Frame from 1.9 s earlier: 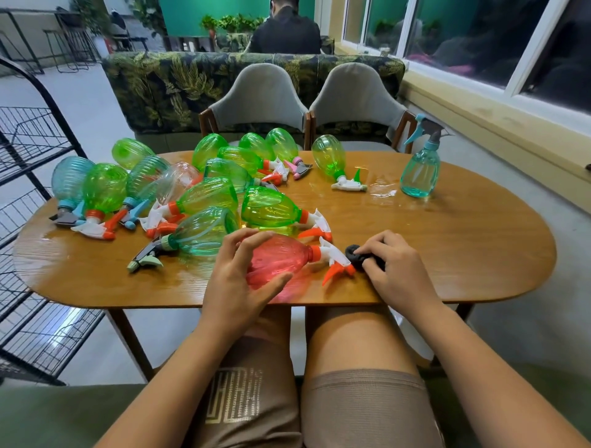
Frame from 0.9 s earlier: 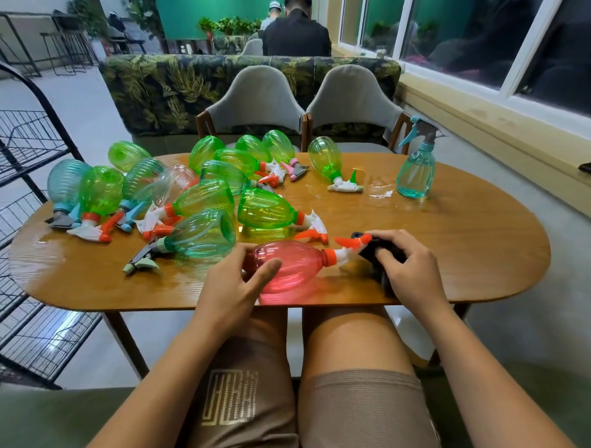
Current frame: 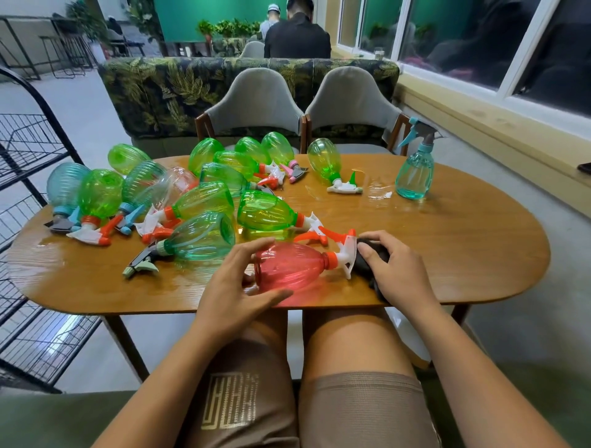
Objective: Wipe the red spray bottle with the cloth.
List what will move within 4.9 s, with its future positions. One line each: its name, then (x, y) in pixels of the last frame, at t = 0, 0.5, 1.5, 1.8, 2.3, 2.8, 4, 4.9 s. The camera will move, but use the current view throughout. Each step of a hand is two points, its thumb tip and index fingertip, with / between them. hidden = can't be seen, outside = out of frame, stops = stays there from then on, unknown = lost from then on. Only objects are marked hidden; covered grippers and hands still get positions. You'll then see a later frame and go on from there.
red spray bottle: (294, 265) (291, 264) (294, 264) (294, 264) (299, 263) (313, 266) (289, 243) (286, 245)
dark cloth: (368, 260) (327, 258) (328, 237) (355, 243) (374, 253) (374, 250) (344, 248) (321, 272)
left hand: (290, 292)/(274, 239) (292, 287)/(275, 236) (294, 286)/(278, 236) (294, 286)/(278, 235) (296, 285)/(284, 230) (317, 285)/(331, 223) (307, 270)/(279, 225) (305, 266)/(277, 225)
right hand: (362, 245)/(357, 238) (336, 258)/(328, 244) (341, 237)/(330, 229) (369, 240)/(355, 235) (379, 243)/(365, 236) (375, 255)/(362, 234) (344, 253)/(336, 227) (324, 275)/(309, 260)

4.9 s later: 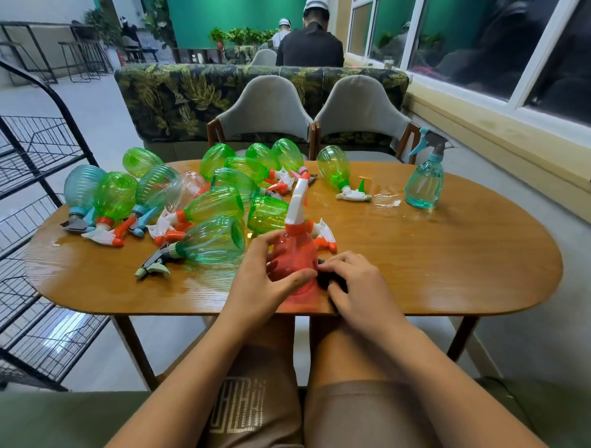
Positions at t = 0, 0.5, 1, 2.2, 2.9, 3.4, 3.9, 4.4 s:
dark cloth: (330, 279) (330, 246) (332, 279) (336, 274) (335, 251) (336, 274) (337, 265) (336, 258)
left hand: (314, 272)/(287, 230) (310, 274)/(290, 230) (303, 271)/(287, 228) (303, 266)/(289, 227) (308, 269)/(290, 227) (302, 264)/(290, 226) (314, 276)/(288, 228) (311, 273)/(289, 233)
right hand: (332, 282)/(318, 266) (327, 240)/(318, 216) (332, 279)/(319, 265) (334, 279)/(324, 259) (329, 240)/(321, 216) (336, 276)/(324, 262) (337, 262)/(319, 246) (335, 249)/(321, 227)

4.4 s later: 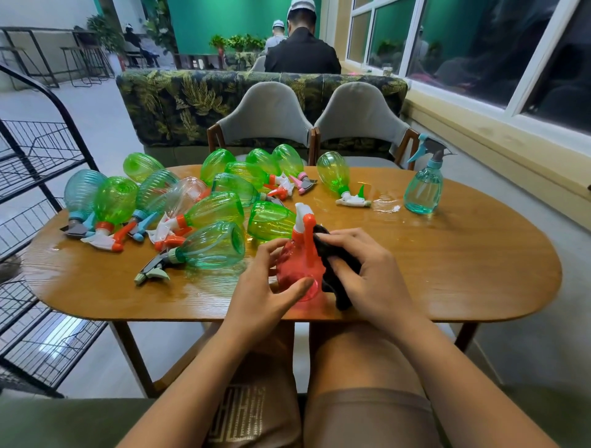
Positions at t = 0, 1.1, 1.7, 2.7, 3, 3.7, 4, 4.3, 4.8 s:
red spray bottle: (300, 260) (299, 261) (303, 262) (316, 236) (330, 223) (332, 227) (355, 209) (389, 205) (390, 205)
dark cloth: (336, 265) (335, 256) (338, 282) (355, 294) (344, 304) (358, 305) (401, 269) (411, 261) (407, 259)
left hand: (311, 280)/(290, 240) (313, 279)/(292, 239) (310, 279)/(292, 233) (333, 252)/(308, 220) (348, 234)/(319, 208) (351, 238)/(321, 211) (377, 225)/(346, 192) (409, 222)/(378, 192) (405, 217)/(380, 197)
right hand: (336, 256)/(321, 233) (336, 249)/(318, 224) (341, 283)/(328, 264) (358, 262)/(358, 249) (346, 275)/(342, 260) (356, 275)/(351, 263) (403, 251)/(400, 240) (410, 251)/(405, 241) (408, 258)/(404, 252)

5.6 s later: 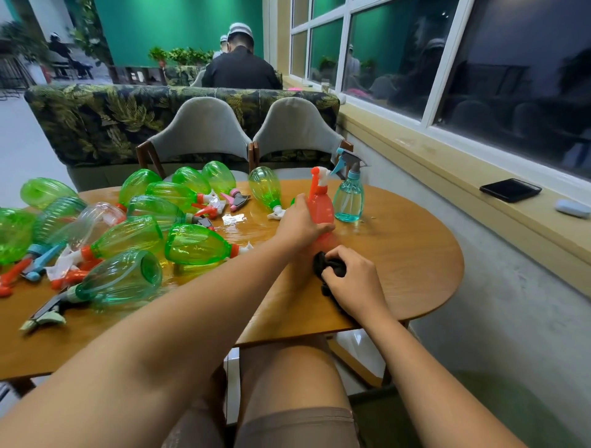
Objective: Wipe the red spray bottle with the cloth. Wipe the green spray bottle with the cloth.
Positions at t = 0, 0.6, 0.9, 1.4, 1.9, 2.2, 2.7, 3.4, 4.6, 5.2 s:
dark cloth: (329, 268) (327, 270) (327, 269) (326, 269) (319, 273) (313, 277) (262, 280) (285, 289) (274, 322) (305, 309)
green spray bottle with white and orange trigger: (200, 246) (200, 246) (207, 249) (211, 254) (232, 287) (225, 285) (218, 285) stops
left hand: (337, 226)/(308, 198) (248, 259)/(249, 212) (209, 269)/(224, 219) (216, 272)/(233, 232) (236, 301)/(255, 251) (239, 305)/(239, 241) (238, 298)/(219, 254) (237, 298)/(223, 258) stops
right hand: (328, 270)/(326, 265) (329, 271)/(325, 266) (328, 271)/(323, 266) (327, 271)/(323, 267) (320, 275)/(312, 250) (311, 282)/(305, 271) (276, 284)/(255, 266) (301, 293)/(279, 269) (283, 303)/(262, 278) (310, 281)/(285, 273)

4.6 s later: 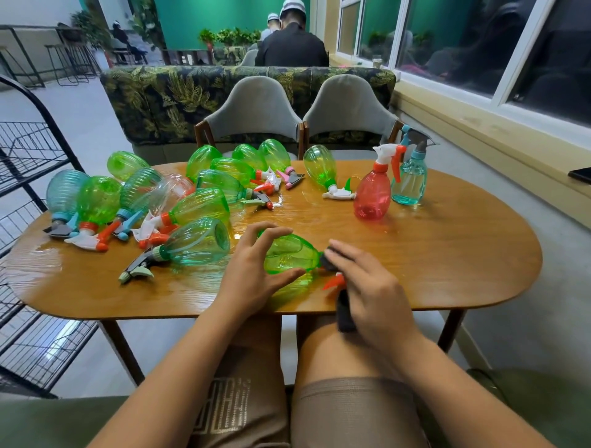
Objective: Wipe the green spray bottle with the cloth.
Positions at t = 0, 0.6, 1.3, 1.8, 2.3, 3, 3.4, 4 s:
dark cloth: (340, 294) (364, 287) (374, 288) (375, 285) (373, 282) (371, 282) (379, 286) (338, 251)
green spray bottle with white and orange trigger: (291, 256) (293, 256) (289, 249) (294, 248) (299, 248) stops
left hand: (303, 270)/(290, 230) (303, 271)/(288, 230) (293, 267)/(268, 223) (296, 264)/(269, 213) (298, 265)/(278, 221) (292, 249)/(280, 226) (303, 268)/(283, 227) (300, 266)/(289, 223)
right hand: (349, 277)/(329, 251) (370, 260)/(345, 250) (349, 269)/(340, 248) (354, 244)/(351, 254) (351, 235)/(353, 246) (356, 247)/(368, 249) (377, 293)/(372, 275) (334, 260)/(326, 243)

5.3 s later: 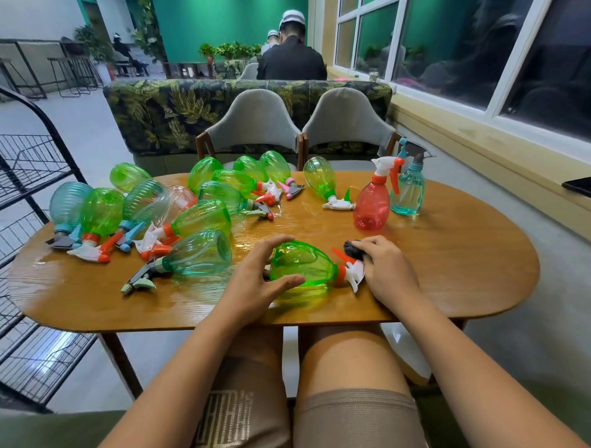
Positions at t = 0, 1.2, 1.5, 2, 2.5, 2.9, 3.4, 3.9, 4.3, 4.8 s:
dark cloth: (354, 250) (356, 244) (359, 247) (359, 247) (362, 252) (360, 249) (356, 250) (322, 244) (306, 236) (314, 269)
green spray bottle with white and orange trigger: (305, 265) (304, 264) (308, 264) (320, 271) (307, 254) (288, 248) (287, 256) stops
left hand: (303, 278)/(293, 235) (304, 278)/(291, 237) (313, 285)/(304, 230) (318, 284)/(330, 238) (316, 272)/(313, 230) (304, 257)/(284, 224) (307, 262)/(283, 231) (299, 256)/(276, 225) (291, 250)/(281, 233) (294, 250)/(280, 231)
right hand: (365, 255)/(353, 243) (370, 246)/(357, 235) (370, 249)/(359, 241) (371, 249)/(359, 240) (369, 249)/(359, 242) (369, 248)/(358, 241) (364, 250)/(356, 241) (337, 251)/(319, 230) (311, 244)/(298, 218) (313, 282)/(308, 261)

